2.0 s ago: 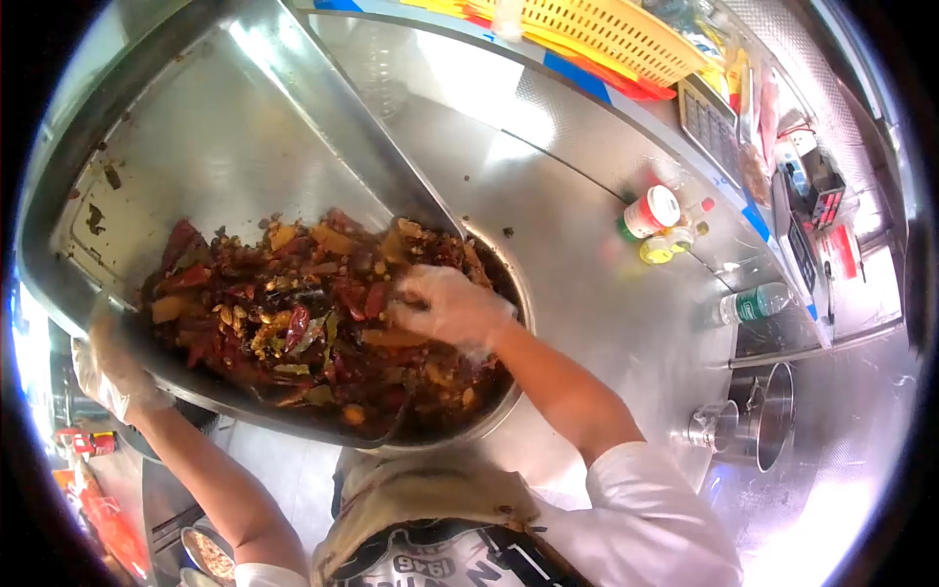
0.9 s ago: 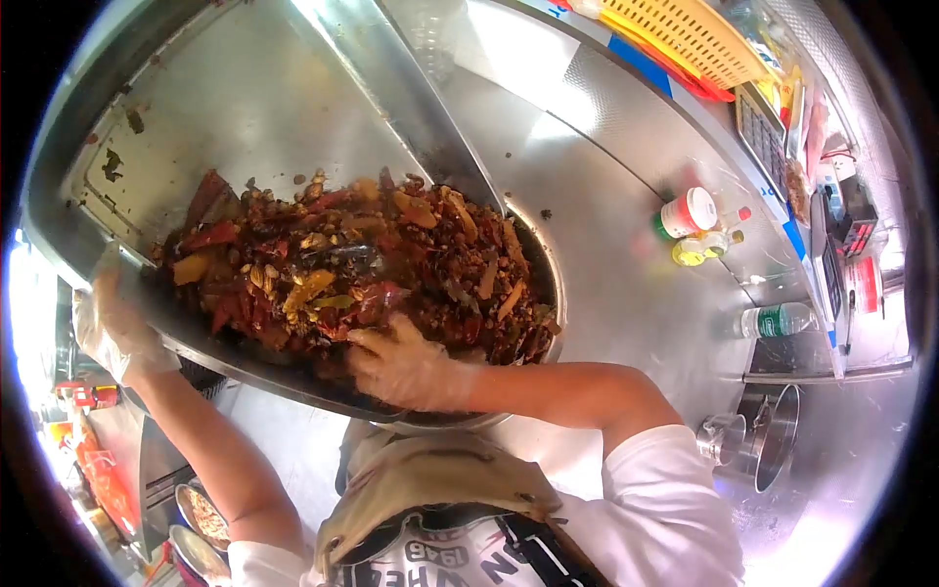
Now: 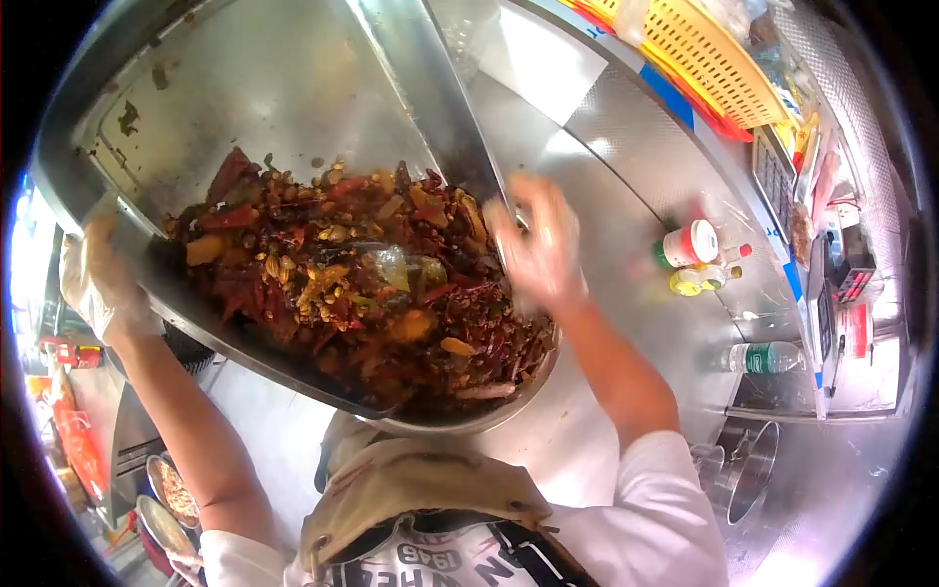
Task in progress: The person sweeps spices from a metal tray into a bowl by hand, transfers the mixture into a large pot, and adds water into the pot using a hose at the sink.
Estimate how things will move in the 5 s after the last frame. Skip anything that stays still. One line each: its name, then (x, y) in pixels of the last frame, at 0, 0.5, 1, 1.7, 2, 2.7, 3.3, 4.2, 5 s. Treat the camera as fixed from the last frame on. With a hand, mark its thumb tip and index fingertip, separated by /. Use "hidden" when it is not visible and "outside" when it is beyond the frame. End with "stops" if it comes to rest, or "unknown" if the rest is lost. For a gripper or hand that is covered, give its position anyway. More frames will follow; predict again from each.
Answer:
rectangular metal tray: (276, 169) (260, 167) (240, 125) (239, 157) (254, 164) (263, 86) (277, 86) (291, 57) (278, 7)
chili and spice mixture: (352, 279) (352, 274) (393, 281) (399, 295) (418, 284) (463, 276) (459, 248) (448, 273) (479, 339)
left hand: (103, 231)/(105, 204) (264, 332)/(254, 327) (249, 353)/(235, 330) (249, 347)/(230, 328) (243, 342)/(229, 330) (232, 299)/(223, 276) (210, 256)/(199, 254) (231, 302)/(216, 276) (232, 294)/(223, 265)
right hand: (489, 217)/(506, 190) (447, 108)/(471, 145) (486, 74)/(500, 99) (414, 385)/(402, 340) (404, 416)/(379, 398) (350, 279)/(340, 239) (374, 325)/(375, 316) (469, 190)/(467, 176) (288, 205)/(281, 190)

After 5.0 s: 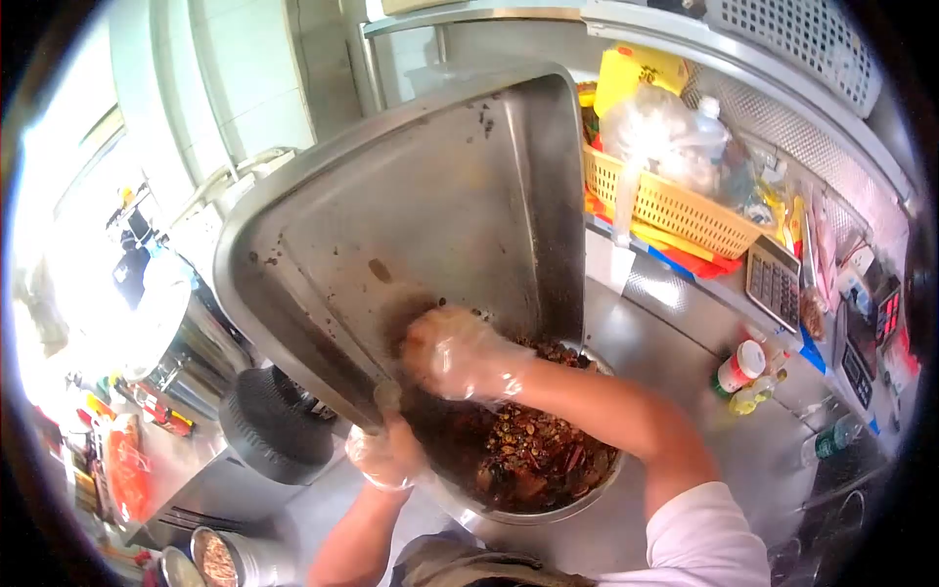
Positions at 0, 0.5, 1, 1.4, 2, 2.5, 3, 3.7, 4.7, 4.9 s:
rectangular metal tray: (418, 249) (428, 250) (425, 277) (422, 286) (459, 261) (460, 285) (523, 281) (443, 285) (411, 283) (410, 279)
chili and spice mixture: (536, 440) (539, 422) (534, 445) (526, 444) (526, 444) (526, 444) (526, 444) (546, 420) (546, 443) (547, 449)
left hand: (389, 409)/(387, 392) (399, 407)/(396, 392) (394, 403)/(389, 386) (389, 407)/(388, 384) (455, 477)/(430, 460) (449, 469)/(435, 460) (451, 478)/(448, 466) (439, 424)/(451, 409) (420, 405)/(425, 408) (418, 407)/(420, 406)
right hand: (427, 366)/(423, 357) (435, 216)/(441, 211) (474, 388)/(473, 379) (521, 335)/(525, 333) (581, 263)/(567, 277) (556, 266)/(555, 256) (608, 308)/(600, 303) (646, 318)/(634, 322) (670, 301)/(649, 305) (687, 315)/(659, 312)

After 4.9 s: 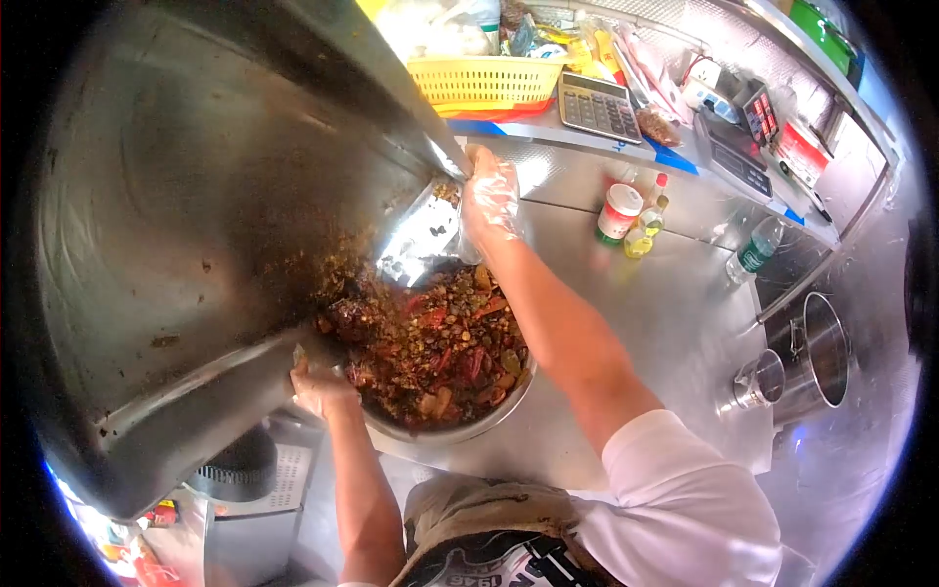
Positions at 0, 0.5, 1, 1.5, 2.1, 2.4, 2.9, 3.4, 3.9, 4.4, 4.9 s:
rectangular metal tray: (227, 235) (225, 173) (219, 162) (220, 159) (227, 155) (248, 131) (286, 127) (273, 133) (219, 156) (229, 164) (239, 150)
chili and spice mixture: (428, 345) (430, 369) stops
left hand: (299, 359)/(304, 359) (248, 351)/(252, 338) (186, 346)/(188, 326) (199, 351)/(197, 337) (208, 322)/(205, 312) (223, 317)/(218, 302) (232, 305)/(224, 294) (210, 322)/(202, 306) (194, 335)/(201, 325) (201, 352)/(205, 338) (210, 343)/(218, 341)
right hand: (481, 152)/(459, 164) (513, 153)/(495, 184) (531, 176)/(522, 173) (406, 265)/(426, 255) (267, 233)/(262, 216) (126, 228)/(108, 214) (85, 228)/(95, 218) (183, 120)/(162, 82) (366, 206)/(364, 181) (396, 188)/(402, 177) (340, 255)/(346, 247)

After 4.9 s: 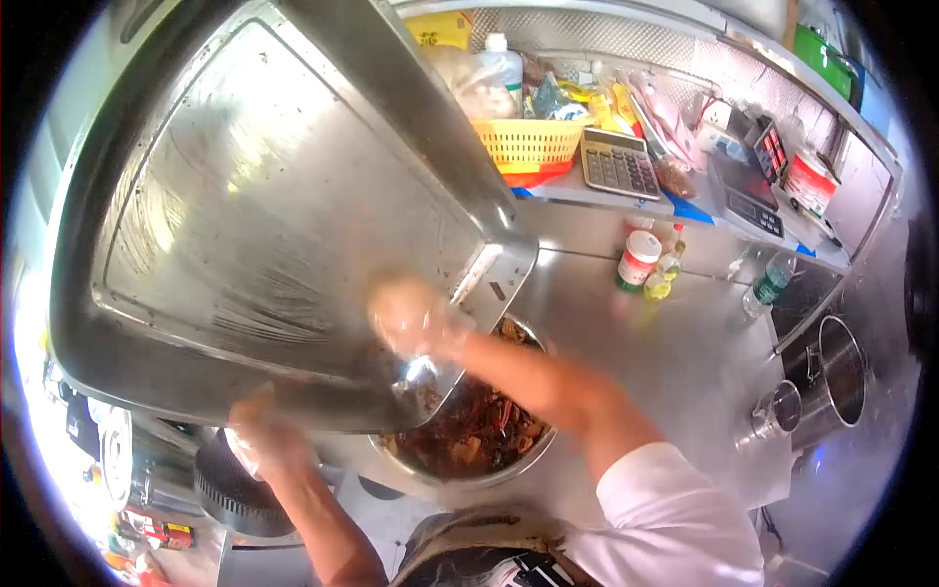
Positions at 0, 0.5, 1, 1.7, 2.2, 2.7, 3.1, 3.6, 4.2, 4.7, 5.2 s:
rectangular metal tray: (279, 213) (257, 223) (296, 197) (370, 189) (364, 175) (362, 187) (346, 210) (309, 200) (294, 234) (313, 285) (333, 386)
left hand: (254, 396)/(262, 395) (233, 422)/(237, 409) (243, 404)/(238, 390) (235, 375)/(243, 371) (259, 356)/(266, 355) (249, 345)/(248, 342) (246, 343)/(250, 339) (239, 362)/(240, 349) (175, 373)/(175, 359) (172, 436)/(181, 418) (211, 498)/(211, 484)
right hand: (381, 319)/(386, 310) (428, 343)/(439, 336) (395, 352)/(394, 340) (440, 338)/(436, 331) (414, 363)/(403, 354) (423, 426)/(430, 422) (436, 421)/(428, 409) (410, 397)/(416, 386) (461, 422)/(464, 421) (485, 336)/(481, 344) (519, 370)/(504, 365)

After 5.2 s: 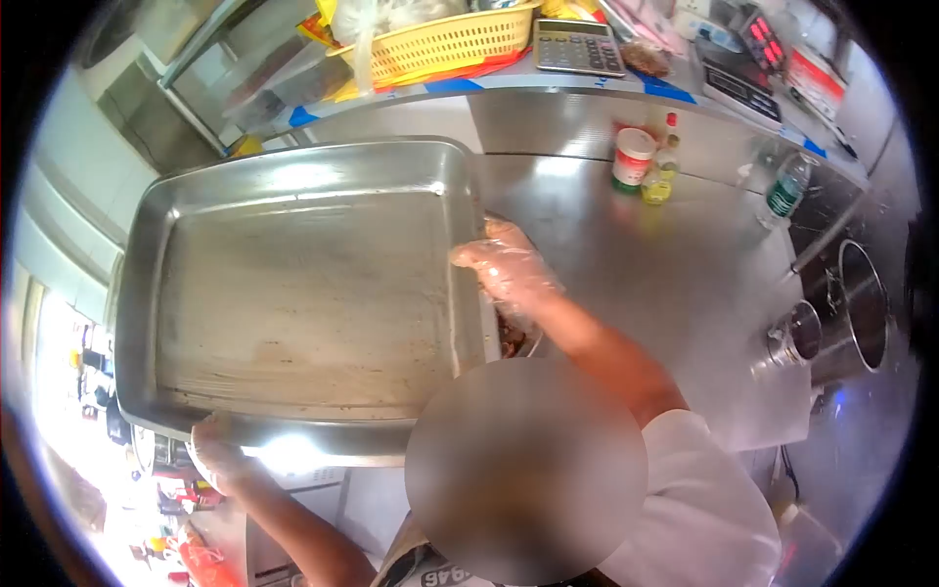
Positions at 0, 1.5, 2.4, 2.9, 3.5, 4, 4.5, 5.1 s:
rectangular metal tray: (301, 301) (675, 383) (664, 360) stops
chili and spice mixture: (514, 338) (514, 338) (411, 297) (430, 298) (431, 296) (441, 305) stops
small bunch of red chilies: hidden hidden hidden (425, 255) (422, 236) (421, 243) (432, 255) (386, 284)
left hand: (204, 427)/(205, 415) (615, 408)/(611, 407) (423, 363)/(394, 322) (422, 335)/(399, 298) (460, 336)/(451, 307) (437, 307)/(442, 301) (409, 292)/(398, 278) (345, 299)/(389, 277)
right hand: (470, 261)/(457, 258) (726, 497)/(730, 489) (424, 278)/(447, 270) (434, 252)/(429, 249) (424, 244)/(424, 244) (423, 253)/(421, 253) (430, 267)/(428, 264) (384, 294)/(381, 284)

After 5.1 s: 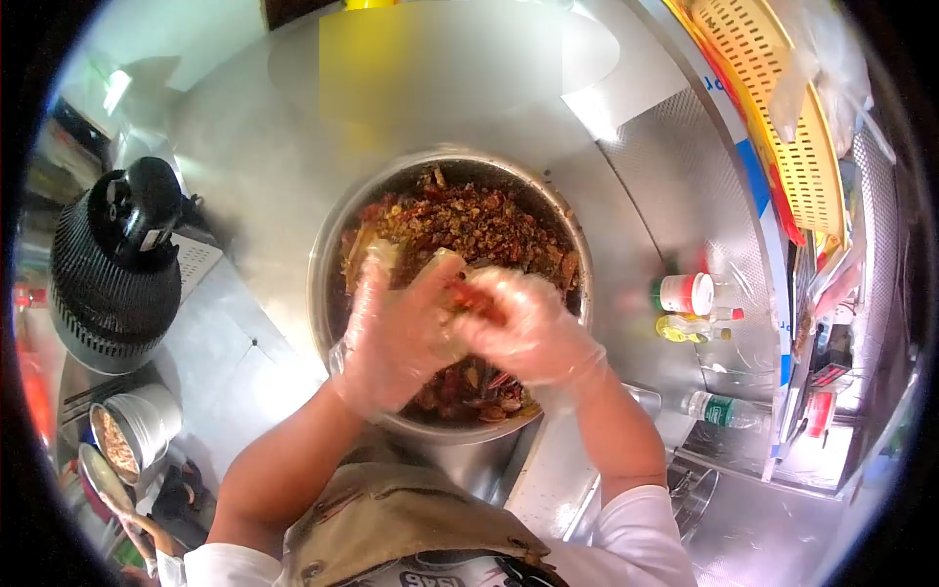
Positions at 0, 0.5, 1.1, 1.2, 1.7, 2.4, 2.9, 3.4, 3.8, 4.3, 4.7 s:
small bunch of red chilies: (469, 299) (386, 351) (403, 341) (405, 351) (392, 377) (375, 373) hidden hidden hidden hidden hidden
small dark spice piece: (557, 191) (557, 191) (557, 191) (557, 191) (557, 191) (557, 191) (557, 191) (557, 191) (557, 191) (588, 255) hidden
left hand: (378, 256)/(464, 266) (392, 315)/(401, 312) (407, 293)/(423, 294) (411, 307)/(420, 305) (403, 346)/(411, 338) (390, 347)/(401, 338) (379, 317)/(388, 313) (358, 305)/(362, 303) (341, 310)/(343, 294) (292, 291)/(297, 268) (286, 307)/(295, 289)
right hand: (461, 323)/(460, 288) (372, 212)/(385, 206) (421, 342)/(416, 323) (433, 348)/(423, 330) (406, 217)/(413, 214) (501, 321)/(534, 274) (521, 309)/(538, 265) (647, 327)/(658, 291) (532, 348)/(545, 315) (609, 268)/(607, 260) (549, 247)/(547, 242)

